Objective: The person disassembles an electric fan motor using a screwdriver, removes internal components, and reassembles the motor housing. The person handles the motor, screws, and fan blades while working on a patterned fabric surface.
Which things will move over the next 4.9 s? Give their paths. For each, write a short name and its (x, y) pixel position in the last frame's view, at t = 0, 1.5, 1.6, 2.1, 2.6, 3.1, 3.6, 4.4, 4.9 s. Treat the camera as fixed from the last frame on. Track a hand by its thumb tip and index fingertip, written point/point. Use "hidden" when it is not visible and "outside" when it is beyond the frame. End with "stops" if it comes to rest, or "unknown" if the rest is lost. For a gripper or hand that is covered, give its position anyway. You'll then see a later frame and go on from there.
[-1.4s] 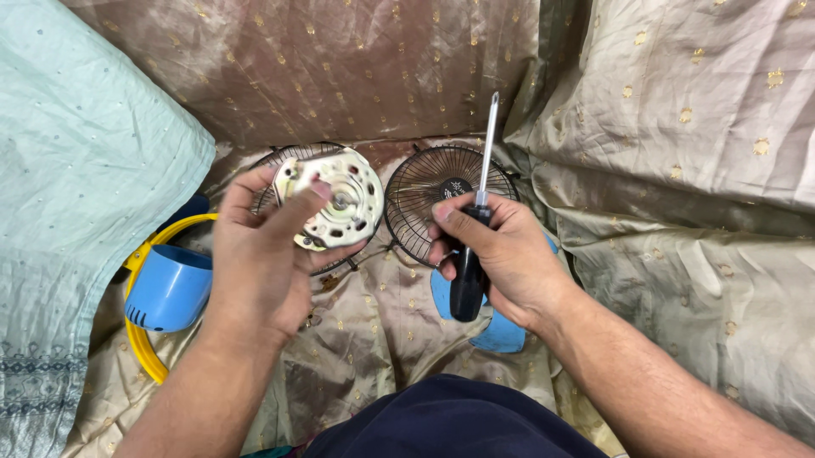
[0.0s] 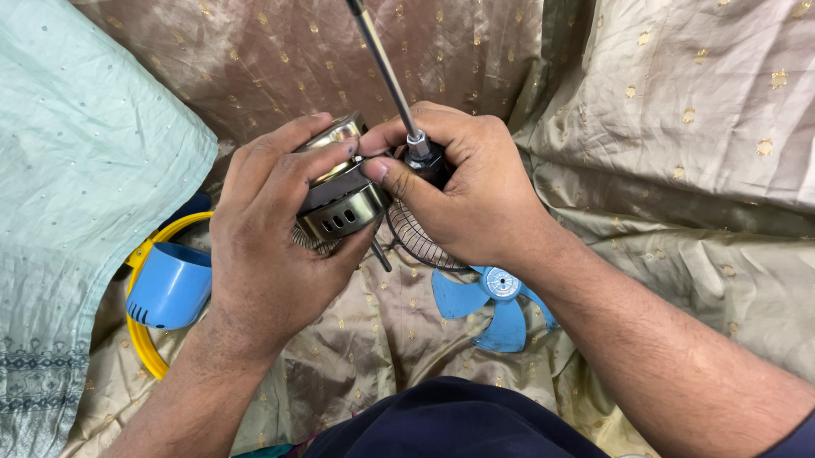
metal fan motor: (334, 184) (343, 230) (343, 230) (341, 231) (345, 238) (376, 278) (360, 260) (312, 211) (317, 209)
black-handled screwdriver: (416, 142) (399, 208) (398, 211) (420, 193) (397, 212) (390, 239) (407, 247) (412, 243) (383, 247)
left hand: (373, 216)/(346, 144) (375, 240)/(350, 200) (372, 244)/(349, 202) (381, 244)/(341, 197) (379, 245)/(341, 201) (356, 255)/(356, 245) (320, 236)/(341, 238) (262, 189)/(261, 182) (274, 192)/(268, 181)
right hand: (371, 174)/(369, 155) (384, 228)/(375, 219) (389, 234)/(375, 222) (375, 227)/(392, 229) (370, 236)/(389, 239) (382, 264)/(393, 228) (389, 267)/(386, 246) (408, 275)/(419, 243) (385, 277)/(374, 238)

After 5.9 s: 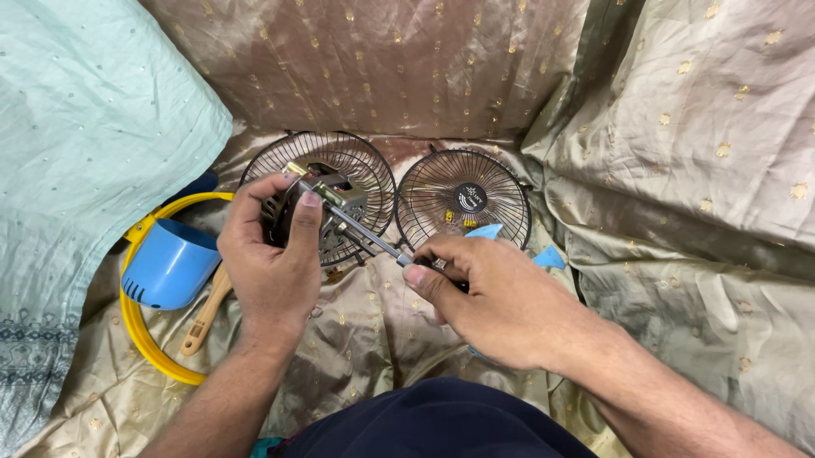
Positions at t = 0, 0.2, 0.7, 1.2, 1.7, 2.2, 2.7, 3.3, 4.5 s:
metal fan motor: (318, 214) (327, 233) (351, 299) (353, 304) stops
black-handled screwdriver: (404, 261) (406, 267) (412, 310) (417, 308) stops
left hand: (311, 195)/(296, 184) (325, 221)/(312, 214) (350, 282)/(337, 276) (340, 275)/(343, 278) (349, 278)/(350, 279) (348, 275)/(349, 277) (351, 276)/(344, 280) (351, 271)/(350, 277) (350, 278)/(347, 279)
right hand: (406, 275)/(414, 275) (414, 281)/(429, 290) (415, 330)/(430, 321) (421, 325)/(434, 317) (428, 316)/(424, 301) (429, 323)/(442, 311) (427, 326)/(440, 317) (427, 317)/(433, 317) (428, 322)/(439, 308)

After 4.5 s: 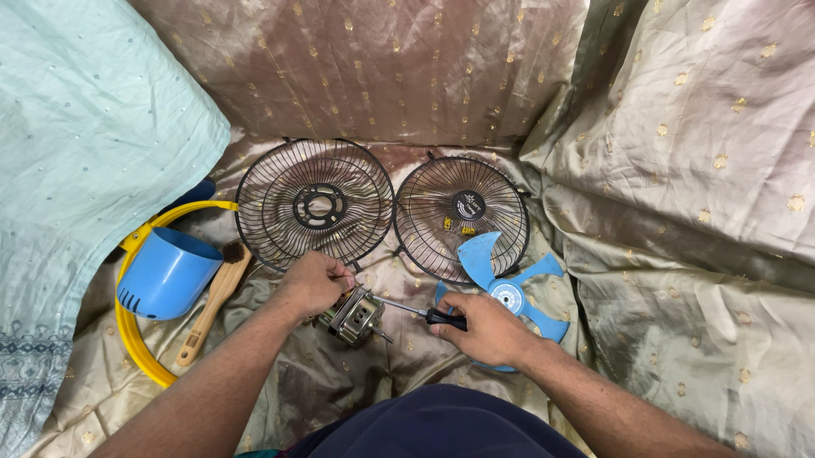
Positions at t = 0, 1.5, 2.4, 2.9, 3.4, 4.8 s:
right hand: (432, 330)/(443, 316) (427, 329)/(442, 317) (425, 326)/(437, 323) (425, 324)/(436, 315) (428, 334)/(440, 314) (430, 312)/(449, 327)

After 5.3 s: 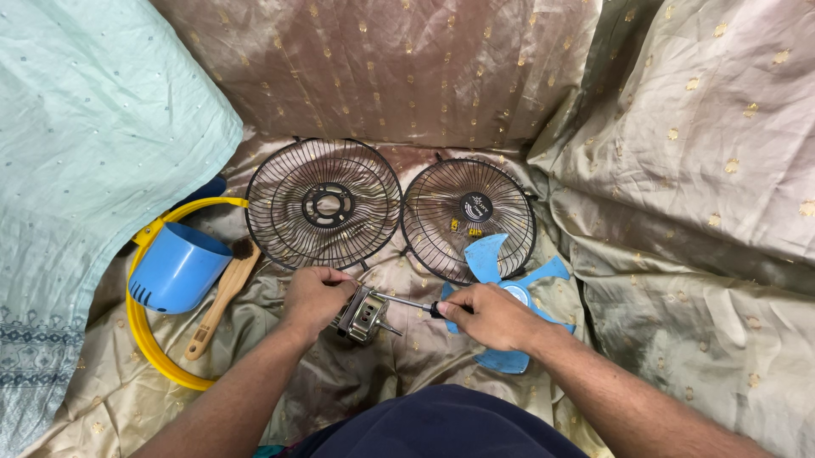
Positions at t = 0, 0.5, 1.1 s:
left hand: (355, 285)/(353, 284) (379, 313)/(346, 284) (376, 317)/(350, 291)

